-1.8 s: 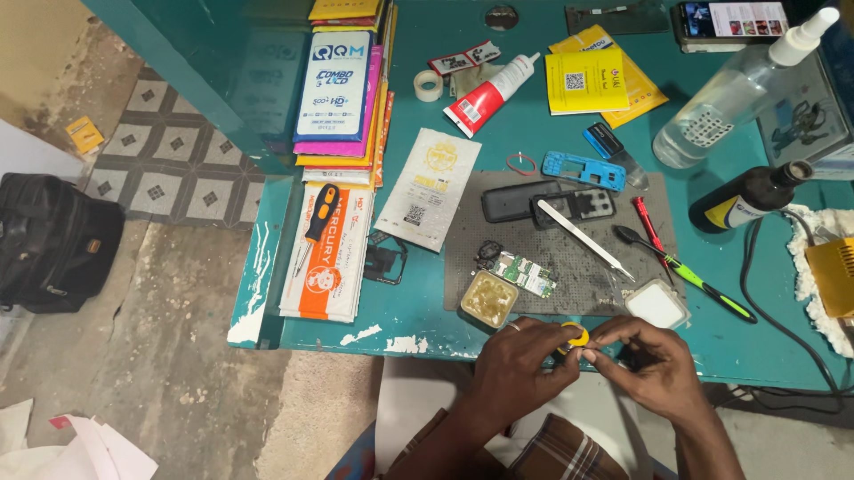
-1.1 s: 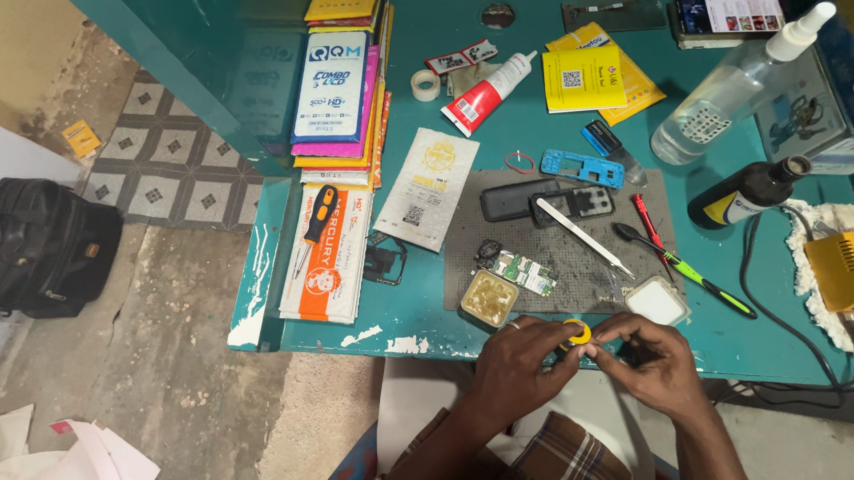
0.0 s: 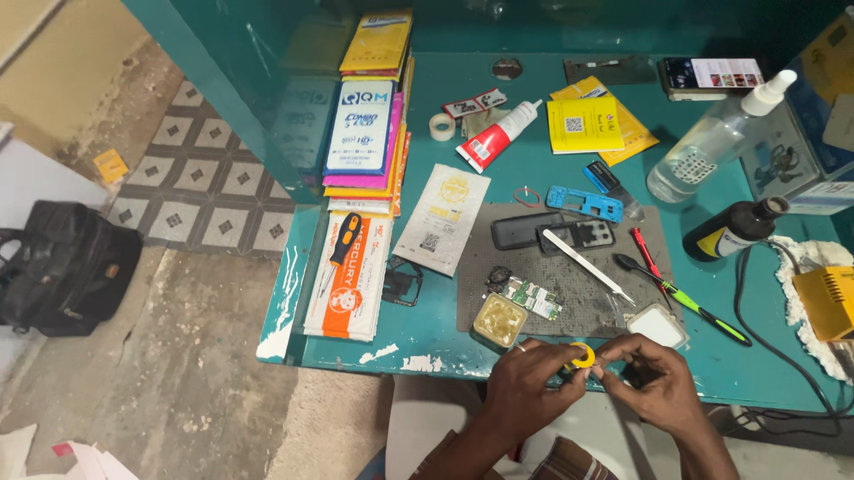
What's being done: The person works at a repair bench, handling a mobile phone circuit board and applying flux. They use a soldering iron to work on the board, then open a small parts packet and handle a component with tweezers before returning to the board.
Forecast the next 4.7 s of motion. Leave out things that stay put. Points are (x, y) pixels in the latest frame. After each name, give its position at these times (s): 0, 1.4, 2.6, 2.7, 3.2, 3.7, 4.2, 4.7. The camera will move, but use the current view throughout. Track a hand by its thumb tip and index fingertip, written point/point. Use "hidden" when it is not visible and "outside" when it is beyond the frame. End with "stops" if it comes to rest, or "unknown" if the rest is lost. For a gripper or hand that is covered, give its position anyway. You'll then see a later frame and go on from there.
small yellow solder wire spool: (582, 356) (579, 365) (479, 259) (474, 247) (473, 250) stops
left hand: (584, 375)/(580, 351) (581, 385)/(579, 359) (468, 264)/(486, 246) (472, 263)/(485, 255) (477, 266)/(482, 259) (472, 263)/(478, 257) (484, 284)/(483, 248) (499, 343)/(462, 312)
right hand: (599, 376)/(606, 359) (599, 382)/(607, 369) (618, 370)/(629, 363) (617, 368)/(628, 362) (618, 361)/(627, 356) (616, 359)/(624, 354) (616, 363)/(628, 359) (700, 343)/(701, 336)

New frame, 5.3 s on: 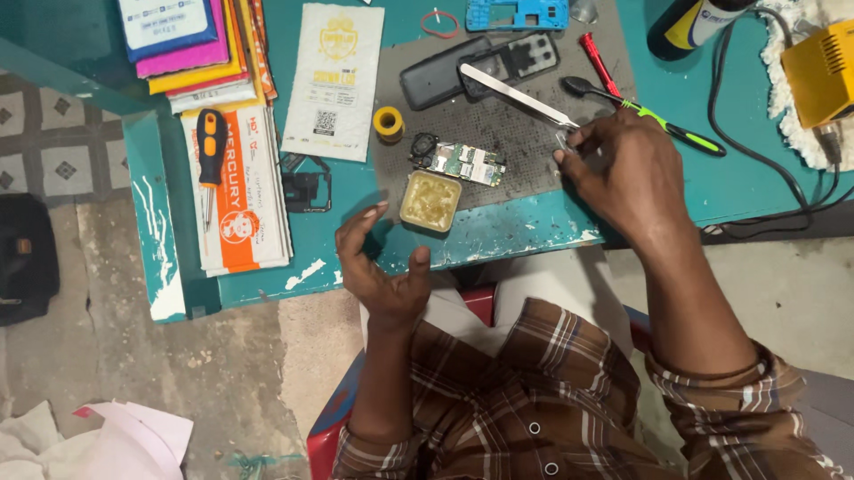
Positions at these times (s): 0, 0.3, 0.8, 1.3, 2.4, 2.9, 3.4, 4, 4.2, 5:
phone circuit board with screen: (463, 163) (463, 163) (463, 163) (463, 163) (484, 144) (486, 136) (489, 142) (465, 130) stops
small metal scalpel blade: (563, 141) (563, 141) (553, 148) (556, 164) (574, 169) (574, 169) (578, 170) (500, 194) (453, 204) (437, 205)
left hand: (428, 246)/(372, 213) (435, 243)/(376, 214) (440, 245)/(381, 218) (445, 227)/(399, 203) (470, 150)/(465, 129) (470, 149)/(479, 122) (477, 143)/(497, 110) (453, 225)/(379, 174) (449, 232)/(388, 190) (448, 235)/(400, 198)
right hand: (561, 157)/(580, 146) (564, 154)/(581, 148) (567, 160)/(577, 154) (568, 170)/(571, 157) (574, 177)/(576, 162) (573, 178)/(575, 168) (577, 177)/(589, 177) (516, 199)/(526, 187) (467, 207)/(477, 194) (446, 213)/(455, 201)

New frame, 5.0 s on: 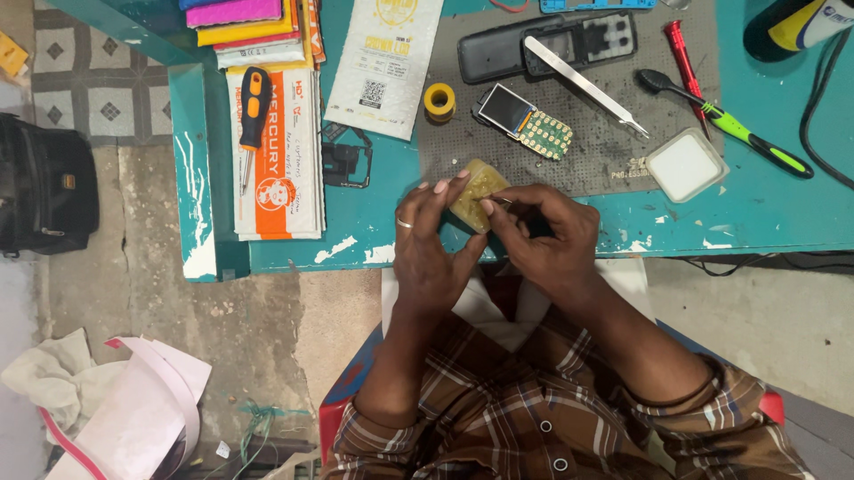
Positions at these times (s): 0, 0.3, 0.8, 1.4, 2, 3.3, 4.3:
square tub of yellow flux: (478, 195) (480, 196) (480, 197) (477, 195) (477, 185) (412, 164) (411, 167)
small metal scalpel blade: (483, 199) (484, 197) (486, 198) (485, 199) (497, 176) (613, 151) (560, 174)
left hand: (487, 228)/(444, 187) (487, 228)/(446, 187) (490, 227)/(447, 187) (485, 228)/(446, 186) (486, 215)/(433, 162) (451, 195)/(406, 169) (535, 178)/(531, 166)
right hand: (488, 206)/(500, 195) (491, 205)/(500, 193) (498, 202)/(509, 188) (492, 204)/(503, 190) (512, 174)/(524, 150) (637, 168)/(636, 159) (581, 186)/(584, 174)

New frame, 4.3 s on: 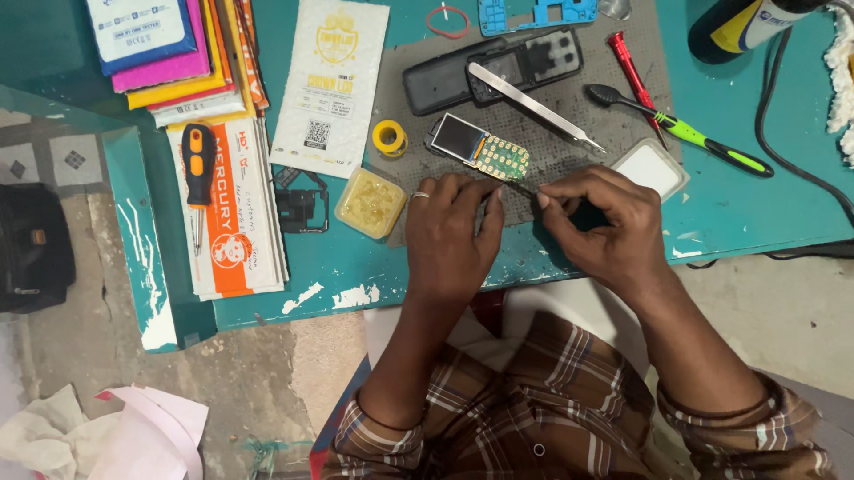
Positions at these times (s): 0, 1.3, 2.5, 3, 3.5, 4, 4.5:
small metal scalpel blade: (523, 191) (522, 188) (525, 186) (526, 190) (520, 185) (518, 184) (542, 180)
left hand: (498, 198)/(492, 186) (497, 195)/(493, 183) (498, 194)/(494, 183) (497, 195)/(494, 184) (496, 194)/(495, 182) (496, 195)/(493, 184) (484, 217)/(474, 204)
right hand: (545, 201)/(546, 189) (540, 202)/(537, 194) (543, 201)/(539, 186) (542, 209)/(544, 200) (539, 209)/(538, 196) (536, 206)/(535, 193) (559, 185)/(558, 174)

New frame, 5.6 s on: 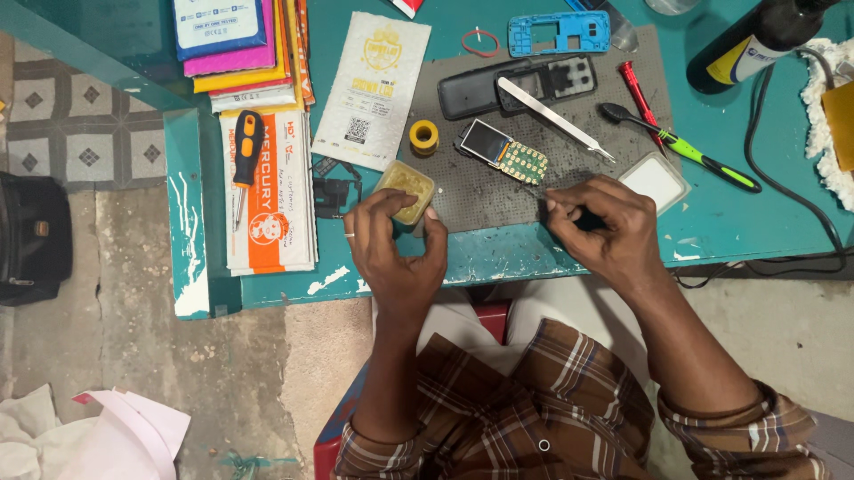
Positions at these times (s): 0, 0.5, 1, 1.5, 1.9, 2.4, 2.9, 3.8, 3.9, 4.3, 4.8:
square tub of yellow flux: (404, 192) (402, 191) (416, 190) (424, 195) (426, 196) (398, 193) stops
small metal scalpel blade: (535, 193) (544, 196) (492, 196) (474, 208) (489, 210) (558, 206) hidden hidden hidden (588, 302) (603, 286)
yellow-handled soldering iron: hidden hidden hidden hidden hidden hidden outside outside outside (566, 286) (520, 307)
left hand: (428, 211)/(411, 197) (421, 207)/(375, 183) (433, 211)/(361, 173) (445, 216)/(369, 178) (443, 218)/(376, 183) (422, 215)/(344, 178) (403, 212)/(340, 193) (386, 246)/(348, 242) (435, 293)/(435, 297) (571, 330)/(573, 316) (510, 334)/(525, 328)
right hand: (552, 207)/(551, 195) (556, 203)/(557, 189) (509, 219)/(506, 205) (495, 241)/(483, 224) (502, 224)/(502, 212) (574, 219)/(575, 207) (753, 213)/(772, 216) outside outside (584, 329)/(606, 316) (615, 309)/(624, 298)

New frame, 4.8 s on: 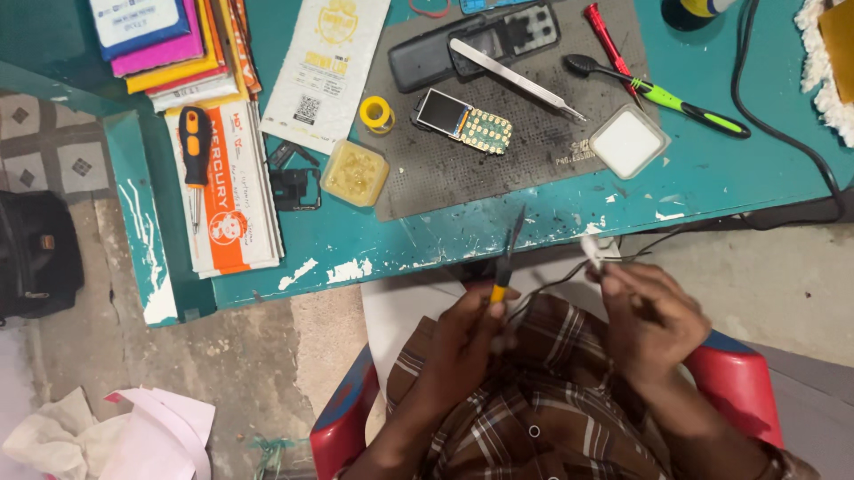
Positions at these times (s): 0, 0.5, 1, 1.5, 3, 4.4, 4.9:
small metal scalpel blade: (591, 251) (581, 240) (522, 239) (539, 232) (518, 244) (517, 244) (543, 210)
yellow-handled soldering iron: (502, 280) (487, 300) (489, 305) (492, 304) (502, 317) stops
left hand: (496, 308)/(512, 301) (485, 323)/(497, 319) (477, 319)/(505, 329) (484, 321)/(503, 324) (503, 335)/(501, 335) (488, 332)/(509, 341) (494, 333)/(510, 337)
right hand: (605, 273)/(613, 261) (595, 249)/(597, 234) (553, 259)/(536, 249) (567, 255)/(559, 238) (542, 262)/(532, 242) (535, 261)/(525, 241) (565, 232)/(557, 213)

